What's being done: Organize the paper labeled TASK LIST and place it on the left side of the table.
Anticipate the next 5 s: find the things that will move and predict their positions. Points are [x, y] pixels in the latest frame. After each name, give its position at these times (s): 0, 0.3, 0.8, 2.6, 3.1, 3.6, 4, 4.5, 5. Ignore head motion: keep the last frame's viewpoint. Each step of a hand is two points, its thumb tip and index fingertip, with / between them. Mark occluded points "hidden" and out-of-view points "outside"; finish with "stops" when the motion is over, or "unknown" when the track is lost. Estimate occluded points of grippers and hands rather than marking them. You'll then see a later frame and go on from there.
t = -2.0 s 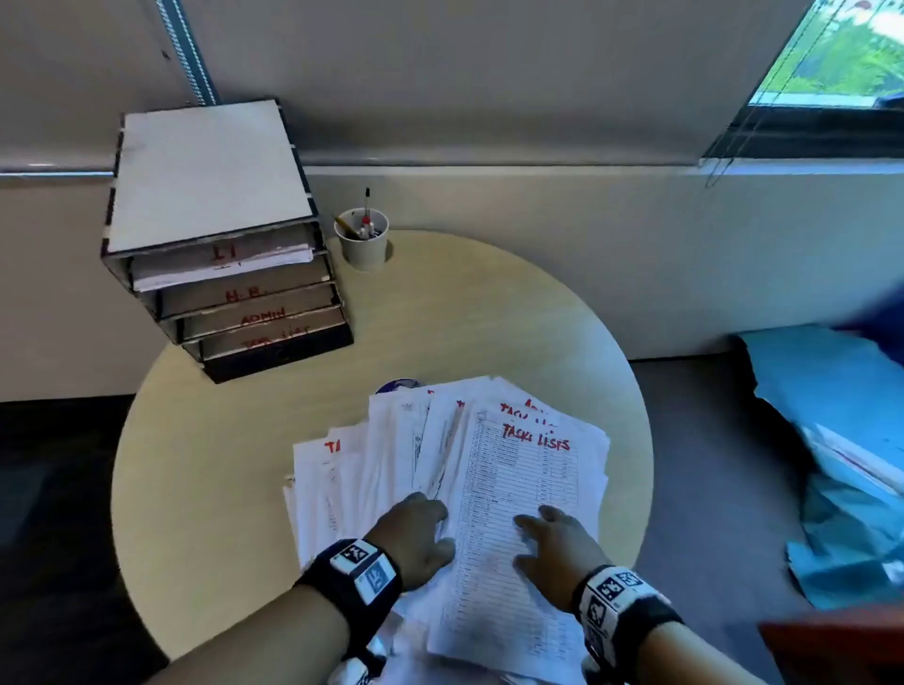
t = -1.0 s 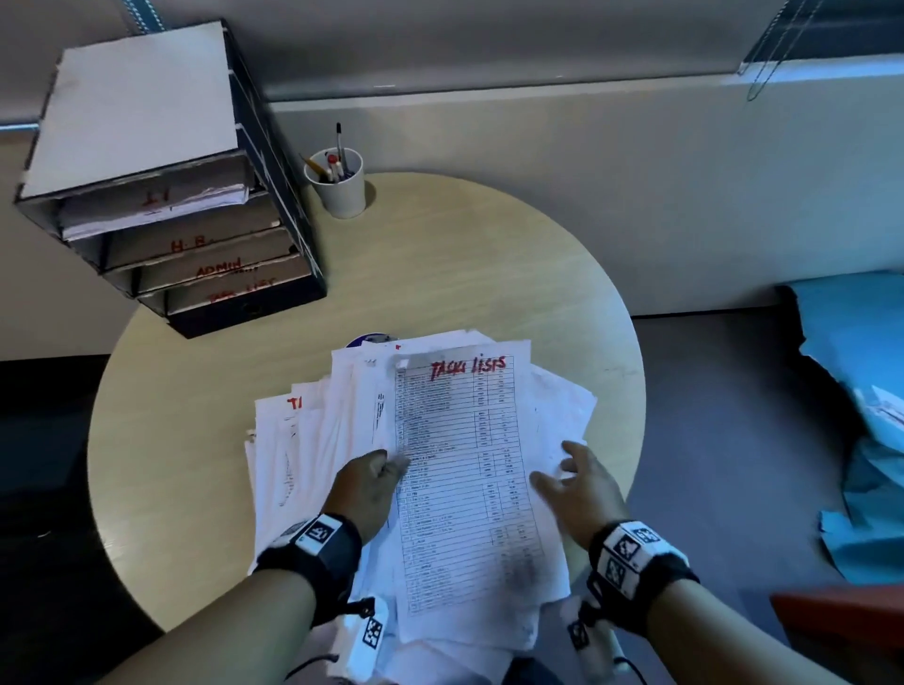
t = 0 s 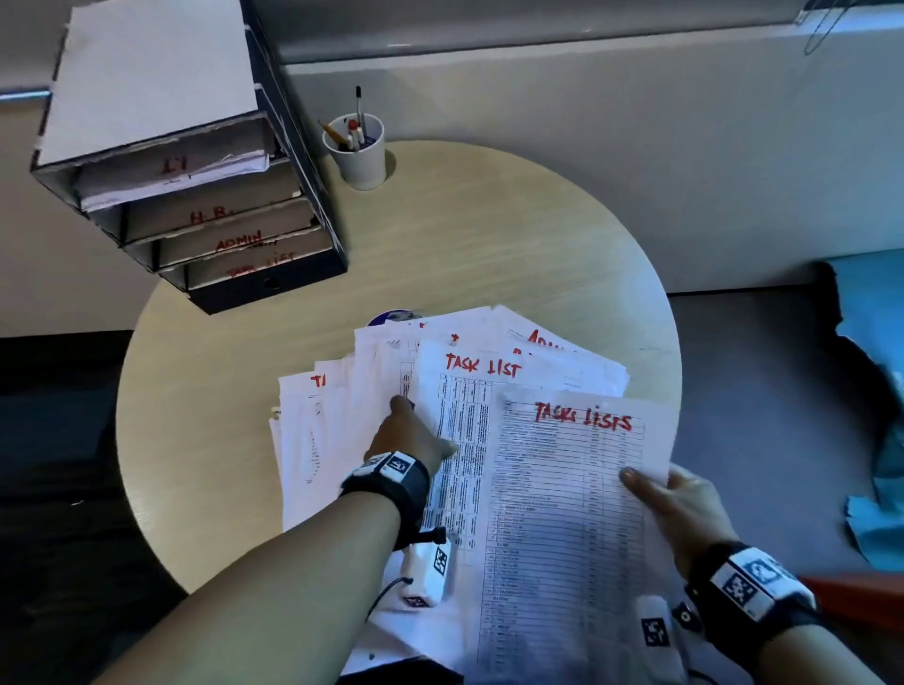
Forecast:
TASKS LISTS sheets with ruled table: [568, 537] [554, 550] [574, 571] [580, 499] [575, 478] [529, 447] [486, 459] [336, 431] [215, 428]
left hand: [455, 444]/[411, 410] [433, 434]/[437, 438] [489, 460]/[459, 418] [530, 432]/[537, 433] [521, 437]/[506, 419] [471, 397]/[452, 422] [412, 405]/[417, 394] [235, 488]/[243, 490] [104, 458]/[122, 457]
right hand: [621, 477]/[621, 467] [608, 487]/[605, 469] [658, 509]/[666, 505] unknown

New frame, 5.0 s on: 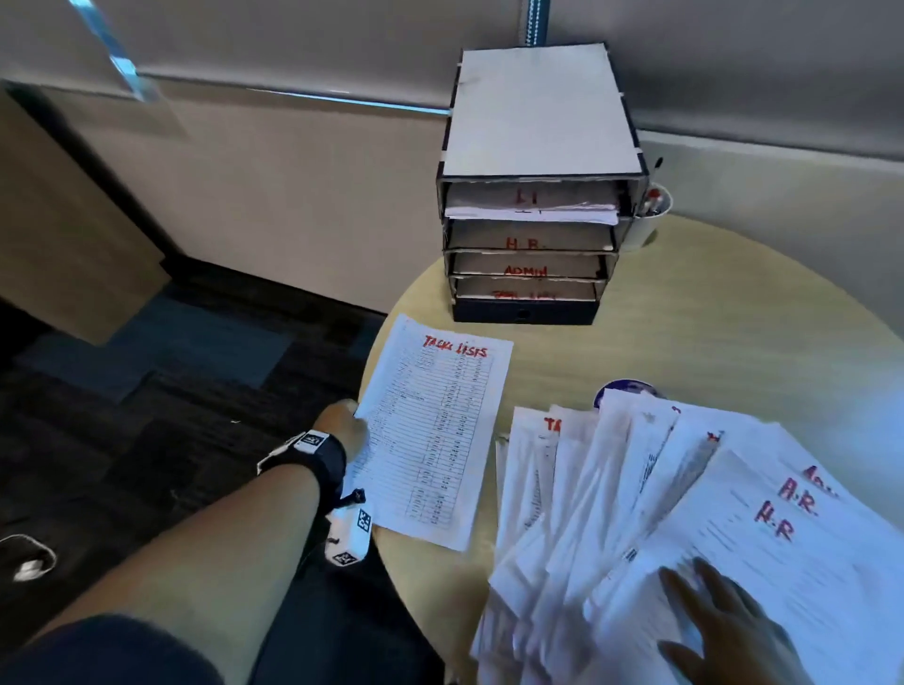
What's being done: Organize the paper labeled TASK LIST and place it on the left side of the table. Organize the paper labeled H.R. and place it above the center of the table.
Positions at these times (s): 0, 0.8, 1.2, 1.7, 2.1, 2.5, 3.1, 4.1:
H.R. sheets with word columns: [734, 600] [742, 612] [766, 637] [781, 657] [754, 639] outside outside outside
left hand: [356, 421]/[366, 424] [692, 562]/[663, 522] [730, 564]/[683, 488] [695, 520]/[680, 528] [663, 509]/[665, 501] [723, 547]/[684, 511] [680, 504]/[669, 531] [790, 609]/[809, 632]
right hand: [641, 627]/[663, 542] [760, 656]/[797, 595] outside/[788, 601] [843, 591]/[885, 543] [816, 596]/[828, 583] outside [902, 682]/[896, 679] outside

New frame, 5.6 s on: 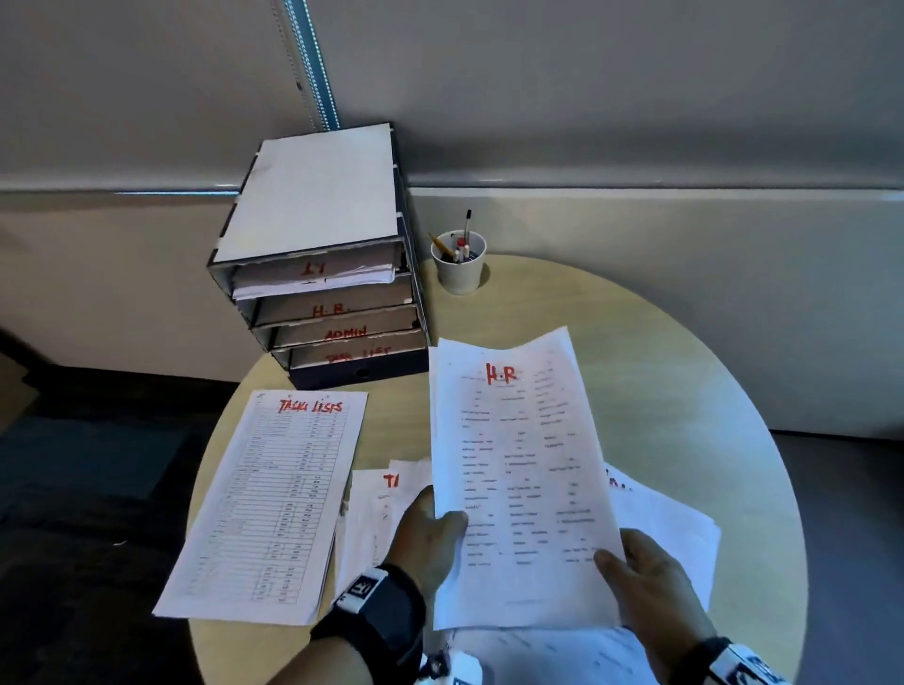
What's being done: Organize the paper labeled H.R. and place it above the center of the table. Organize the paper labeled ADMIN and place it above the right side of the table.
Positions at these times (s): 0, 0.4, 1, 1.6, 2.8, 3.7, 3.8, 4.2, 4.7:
H.R. sheets with word columns: [523, 480] [516, 370] [489, 357] [497, 359] stops
ADMIN sheets with word columns: [565, 657] [565, 657] [565, 657] [577, 659] outside outside outside outside [602, 653]
left hand: [465, 516]/[473, 491] [455, 573]/[451, 564] [446, 617]/[437, 595] [539, 567]/[506, 539] [489, 569]/[487, 578] [517, 537]/[490, 497] [505, 532]/[486, 486] [521, 617]/[545, 604] [531, 572]/[538, 554]
right hand: [598, 556]/[591, 548] [577, 421]/[569, 417] [537, 380]/[549, 392] [619, 670]/[638, 631] [760, 669]/[775, 666] outside/[711, 676] outside [655, 643]/[642, 629] [667, 622]/[671, 582]

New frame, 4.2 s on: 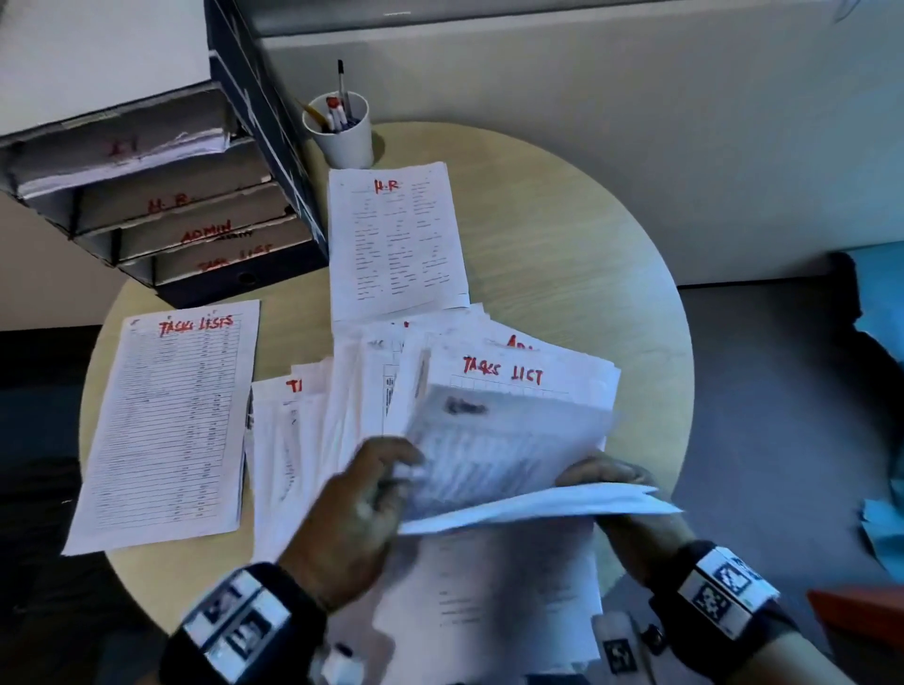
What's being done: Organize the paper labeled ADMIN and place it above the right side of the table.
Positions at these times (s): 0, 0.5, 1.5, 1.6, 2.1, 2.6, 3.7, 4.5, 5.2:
ADMIN sheets with word columns: [501, 565] [504, 496] [552, 211] [547, 218] [532, 226] stops
TASK LIST sheets with dense dark table: [516, 388] [516, 388] [516, 388] [516, 388] [516, 388] [510, 475] [357, 524] [452, 595] [434, 591]
left hand: [410, 481]/[423, 465] [435, 442]/[441, 424] [445, 477]/[434, 415] [441, 496]/[424, 418] [437, 485]/[413, 409] [440, 418]/[417, 435] [324, 464]/[324, 457] [350, 431]/[335, 389] [368, 483]/[391, 462]
right hand: [548, 478]/[541, 469] [566, 459]/[569, 425] [604, 264]/[607, 271] [595, 254]/[602, 262] [592, 254]/[616, 240] [540, 480]/[577, 422] [492, 480]/[520, 428] [560, 501]/[550, 502] [528, 485]/[534, 479]

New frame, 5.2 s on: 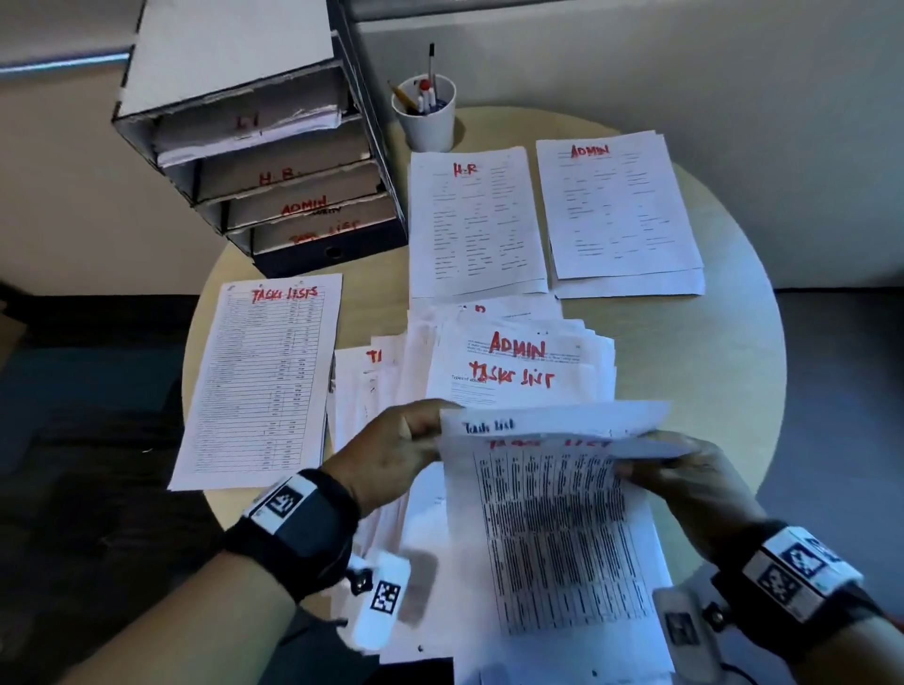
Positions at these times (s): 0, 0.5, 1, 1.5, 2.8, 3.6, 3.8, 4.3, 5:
TASK LIST sheets with dense dark table: [554, 544] [563, 560] [545, 537] [515, 480] [276, 382] [272, 372] stops
ADMIN sheets with paragraphs: [517, 346] [517, 346] [517, 346] [517, 346] [517, 346] [517, 439] [510, 460] [527, 496] [535, 516]
left hand: [456, 449]/[480, 430] [464, 388]/[472, 354] [458, 419]/[455, 417] [438, 414]/[437, 408] [207, 405]/[193, 392] [448, 400]/[428, 409] [436, 402]/[424, 412] [434, 456]/[452, 442] [470, 359]/[479, 333]
right hand: [613, 468]/[617, 463] [639, 499]/[632, 477] [601, 493]/[609, 489] [585, 415]/[584, 402] [511, 476]/[513, 440] [544, 490]/[534, 443] [577, 438]/[577, 420] [594, 418]/[595, 405] [627, 453]/[619, 440]

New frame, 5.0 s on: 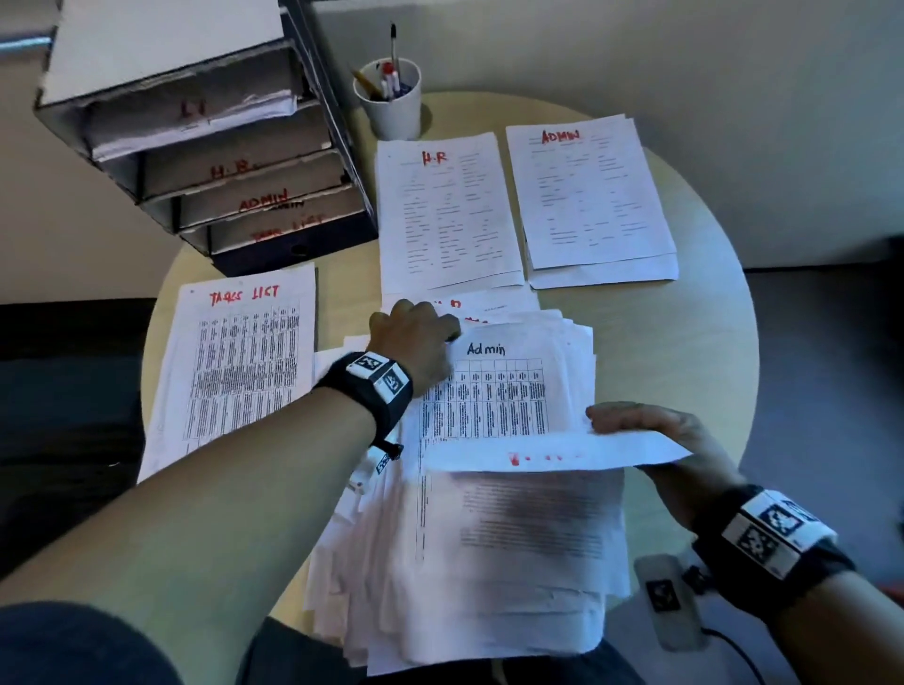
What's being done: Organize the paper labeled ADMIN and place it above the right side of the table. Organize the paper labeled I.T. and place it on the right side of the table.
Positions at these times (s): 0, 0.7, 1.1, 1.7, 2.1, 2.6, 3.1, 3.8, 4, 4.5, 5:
ADMIN sheets with paragraphs: [520, 516] [516, 508] [527, 522] [531, 494] [518, 457] [517, 327] [601, 150] [590, 190] stops
I.T. sheet with lined form: hidden [521, 344] [521, 344] [521, 344] [521, 344] [521, 344] [521, 344] [490, 431] [497, 459] [530, 553] [549, 570]
left hand: [447, 356]/[455, 328] [455, 408]/[450, 381] [456, 344]/[456, 329] [445, 358]/[454, 358] [461, 407]/[453, 391] [443, 288]/[432, 265] [457, 442]/[443, 380] [445, 418]/[412, 388] [440, 415]/[431, 405] [415, 420]/[442, 411] [427, 359]/[429, 348]
right hand: [609, 445]/[601, 432] [589, 443]/[587, 439] [583, 447]/[590, 438] [595, 436]/[611, 441] [580, 392]/[600, 355] [598, 402]/[592, 394] [656, 224]/[655, 223] [545, 424]/[573, 387] [548, 438]/[572, 430] [628, 493]/[617, 477] [604, 488]/[599, 486]

